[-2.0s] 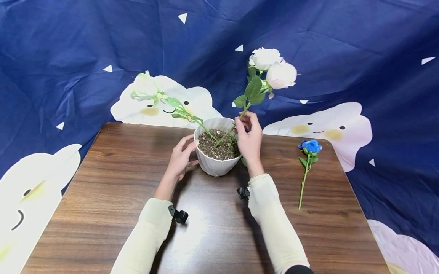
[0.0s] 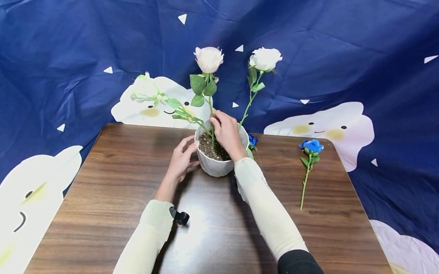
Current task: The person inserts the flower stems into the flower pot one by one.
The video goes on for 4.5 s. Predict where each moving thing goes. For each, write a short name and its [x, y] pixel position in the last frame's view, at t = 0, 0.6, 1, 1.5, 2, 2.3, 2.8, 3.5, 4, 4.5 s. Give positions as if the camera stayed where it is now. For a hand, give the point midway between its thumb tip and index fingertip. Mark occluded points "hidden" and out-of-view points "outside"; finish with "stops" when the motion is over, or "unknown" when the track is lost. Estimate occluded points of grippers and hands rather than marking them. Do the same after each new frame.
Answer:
dark blue rose with brown stem: [251, 152] [251, 152] [251, 152] [251, 152] [251, 152] [251, 152] [251, 152] [254, 163] [263, 151] [276, 145]
right hand: [216, 118] [222, 111] [234, 117] [260, 124] [267, 141] [266, 152] [259, 167] [255, 172] [260, 161] [267, 154]

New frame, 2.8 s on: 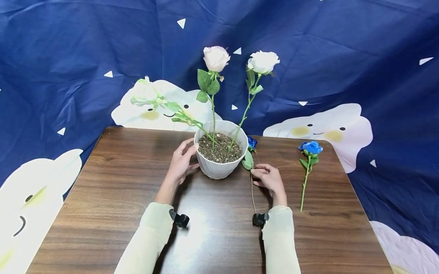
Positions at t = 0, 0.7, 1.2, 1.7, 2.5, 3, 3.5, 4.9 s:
dark blue rose with brown stem: [250, 165] [250, 164] [259, 152] [271, 145] [280, 131] [281, 124] [281, 118] [258, 103]
right hand: [258, 168] [254, 174] [260, 163] [266, 155] [272, 142] [273, 134] [272, 127] [249, 117]

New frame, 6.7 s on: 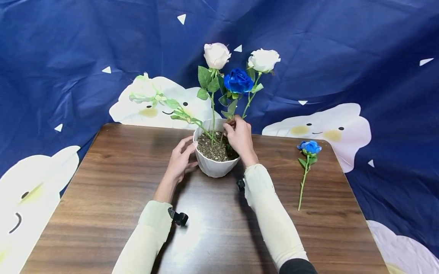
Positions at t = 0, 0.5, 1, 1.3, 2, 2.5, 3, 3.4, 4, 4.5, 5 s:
right hand: [230, 123] [229, 125] [227, 126] [229, 121] [260, 130] [287, 142] [308, 157] [314, 165] [310, 174] [306, 179] [305, 179]

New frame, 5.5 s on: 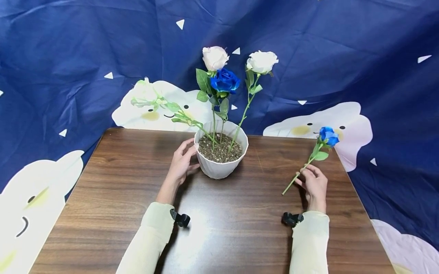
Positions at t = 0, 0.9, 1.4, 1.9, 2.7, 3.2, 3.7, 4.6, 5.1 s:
light blue rose with green stem: [312, 158] [313, 144] [307, 138] [302, 135] [299, 127] [296, 120] [285, 115] [261, 110] [245, 111]
right hand: [306, 168] [304, 153] [298, 149] [293, 144] [288, 135] [285, 129] [275, 124] [256, 125] [249, 127]

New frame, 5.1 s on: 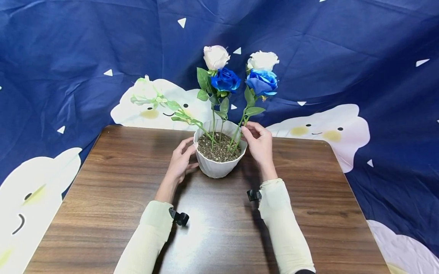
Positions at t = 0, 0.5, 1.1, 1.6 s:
light blue rose with green stem: [247, 110] [243, 113] [240, 116] [239, 117]
right hand: [248, 127] [245, 127] [241, 129] [238, 132]

